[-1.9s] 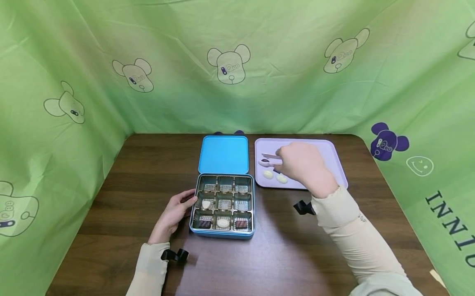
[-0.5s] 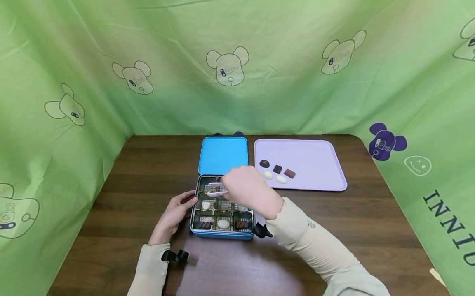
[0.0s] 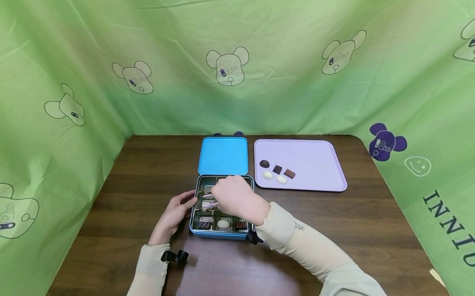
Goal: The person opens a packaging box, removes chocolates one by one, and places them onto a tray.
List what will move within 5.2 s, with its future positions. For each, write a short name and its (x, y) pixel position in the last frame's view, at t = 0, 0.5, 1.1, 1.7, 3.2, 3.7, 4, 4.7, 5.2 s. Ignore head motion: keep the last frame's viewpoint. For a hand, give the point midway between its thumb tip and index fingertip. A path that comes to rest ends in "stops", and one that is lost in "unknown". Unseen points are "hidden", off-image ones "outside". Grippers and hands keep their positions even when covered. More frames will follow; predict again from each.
lilac plastic tongs: (211, 200) (206, 203) (205, 205) (204, 207) hidden hidden hidden hidden (203, 206)
right hand: (233, 200) (222, 201) (217, 200) stops

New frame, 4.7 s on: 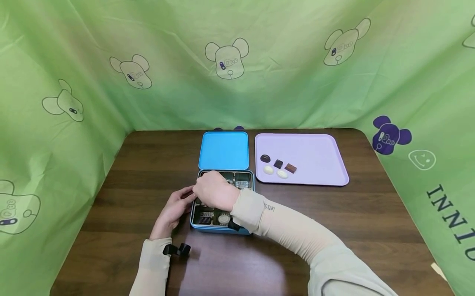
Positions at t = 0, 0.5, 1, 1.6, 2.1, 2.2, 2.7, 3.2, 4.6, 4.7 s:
lilac plastic tongs: hidden (204, 202) (206, 200) (210, 194) (217, 187) (219, 187) (226, 182) (233, 179) (253, 168) (254, 167)
white triangular chocolate: hidden hidden (203, 198) (208, 193) (214, 188) (215, 187) (221, 184) (227, 180) (245, 169) (245, 168)
right hand: (215, 198) (216, 197) (218, 196) (229, 191) (238, 186) (240, 184) (246, 182) (255, 178) (273, 170) (274, 169)

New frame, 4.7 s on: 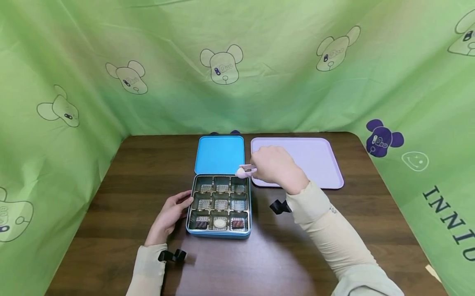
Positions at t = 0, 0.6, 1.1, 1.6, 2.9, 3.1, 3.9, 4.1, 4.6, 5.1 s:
lilac plastic tongs: (249, 171) (253, 168) (258, 166) (270, 164) (294, 159) (295, 161) (298, 165) (299, 165) (288, 154) (266, 167)
white triangular chocolate: (240, 172) (244, 169) (251, 167) (261, 165) (287, 160) (289, 162) stops
right hand: (269, 173) (272, 170) (280, 170) (290, 168) (311, 162) (313, 164) (316, 166) (317, 165) (308, 159) (288, 171)

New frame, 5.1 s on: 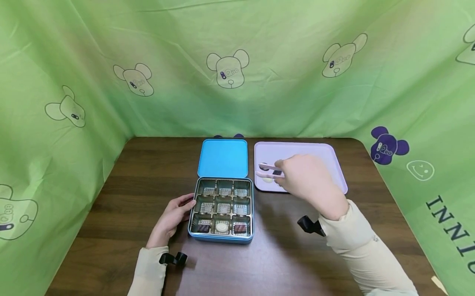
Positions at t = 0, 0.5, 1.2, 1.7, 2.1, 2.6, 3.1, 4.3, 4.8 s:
lilac plastic tongs: (270, 171) (235, 193) (207, 220) (200, 227) hidden hidden hidden (197, 226) (200, 217)
dark ridged rectangular chocolate: (203, 229) (203, 229) (203, 229) hidden hidden hidden hidden hidden (198, 214)
right hand: (292, 176) (257, 197) (232, 220) (221, 224) (214, 225) (209, 225) (208, 225) (211, 223) (223, 213)

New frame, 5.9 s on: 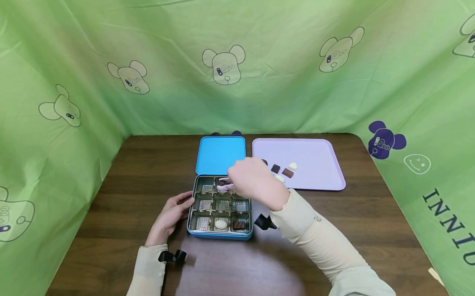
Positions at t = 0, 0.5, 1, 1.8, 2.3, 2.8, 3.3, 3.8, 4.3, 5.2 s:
lilac plastic tongs: (226, 184) (243, 171) (257, 162) (278, 155) (284, 155) (286, 157) (286, 160) (286, 161) (287, 159) (259, 157)
dark ridged rectangular chocolate: (222, 183) (238, 170) (251, 160) (273, 154) (279, 153) (280, 154) (280, 157) (281, 159) stops
right hand: (248, 186) (262, 173) (275, 164) (296, 157) (303, 156) (303, 159) (303, 161) (304, 163) (306, 161) (282, 163)

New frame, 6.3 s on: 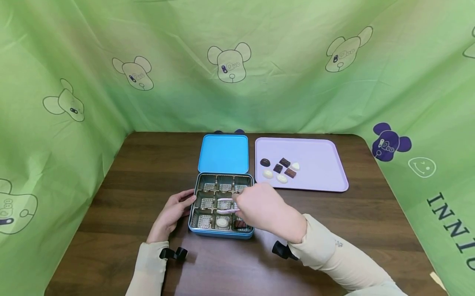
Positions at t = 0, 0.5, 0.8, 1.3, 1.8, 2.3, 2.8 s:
lilac plastic tongs: (228, 206) (227, 215) (224, 218) (219, 224) hidden hidden hidden
right hand: (251, 208) (253, 219) (250, 220) (244, 222) (236, 223) stops

